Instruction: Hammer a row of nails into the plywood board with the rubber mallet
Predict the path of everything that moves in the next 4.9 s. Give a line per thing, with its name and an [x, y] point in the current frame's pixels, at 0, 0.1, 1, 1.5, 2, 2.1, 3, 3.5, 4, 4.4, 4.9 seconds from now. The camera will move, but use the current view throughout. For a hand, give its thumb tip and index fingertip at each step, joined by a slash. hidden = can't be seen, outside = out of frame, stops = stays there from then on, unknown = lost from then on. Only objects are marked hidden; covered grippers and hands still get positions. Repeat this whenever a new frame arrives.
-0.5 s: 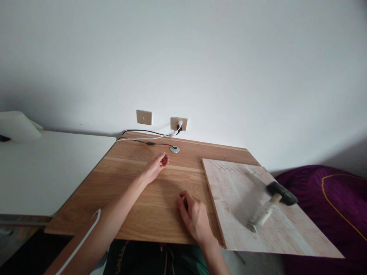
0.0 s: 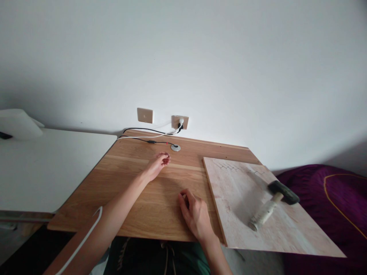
plywood board: [260, 203] [260, 203] [260, 203] [260, 203] [260, 203] [260, 203] [260, 203] [258, 204] [256, 203] [238, 203] [187, 203]
black rubber mallet with pale handle: [272, 203] [272, 203] [272, 203] [272, 203] [272, 203] [272, 203] [272, 203] [271, 204] [271, 204] [251, 203] [203, 201]
right hand: [181, 195]/[178, 200] [181, 195]/[178, 200] [178, 193]/[177, 198] [178, 193]/[176, 198] [178, 193]/[177, 199] [177, 193]/[177, 199] [276, 202]/[279, 199] [287, 204]/[295, 205] [286, 202]/[303, 204] [266, 202]/[281, 202] [231, 210]/[239, 198]

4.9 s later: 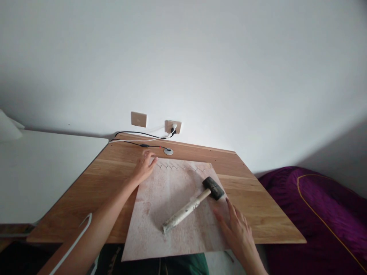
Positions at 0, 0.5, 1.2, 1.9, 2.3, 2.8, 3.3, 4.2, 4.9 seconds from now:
plywood board: [179, 206] [169, 213] [166, 213] stops
black rubber mallet with pale handle: [194, 203] [183, 213] [179, 215] stops
small metal nail: hidden hidden [146, 170] [147, 170] [147, 170] hidden hidden hidden [148, 185]
left hand: [158, 158]/[157, 158] [146, 157]/[144, 160] [148, 168]/[148, 167] [145, 173]/[146, 171] [145, 174]/[148, 170] [147, 173]/[149, 169] [149, 173]/[150, 168] [153, 172]/[150, 172] [154, 172]/[157, 172]
right hand: [220, 211]/[227, 200] [225, 211]/[221, 206] [197, 168]/[197, 172] [190, 171]/[196, 177] stops

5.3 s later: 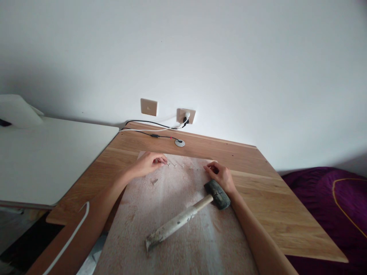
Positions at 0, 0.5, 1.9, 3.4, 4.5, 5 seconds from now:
small metal nail: [198, 168] [198, 168] [197, 167] [177, 183] [173, 184] [173, 184]
left hand: [163, 164]/[167, 164] [166, 164]/[165, 165] [169, 164]/[172, 167] [170, 164]/[170, 167] [175, 171]/[167, 173] [174, 165]/[178, 168]
right hand: [205, 166]/[206, 170] [204, 167]/[206, 170] [198, 164]/[198, 168] [183, 181]/[180, 186] [190, 165]/[194, 170] [189, 171]/[185, 172]

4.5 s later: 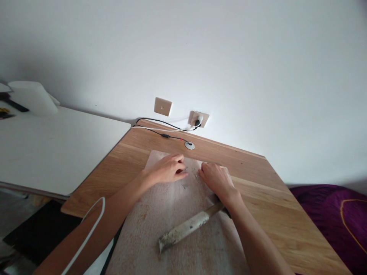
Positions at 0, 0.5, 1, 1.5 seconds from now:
left hand: [187, 174]/[178, 174] [185, 167]/[189, 170] [187, 166]/[185, 168] [191, 166]/[188, 166]
right hand: [202, 168]/[204, 174] [201, 175]/[196, 176] [201, 170]/[197, 171] [195, 167]/[196, 173]

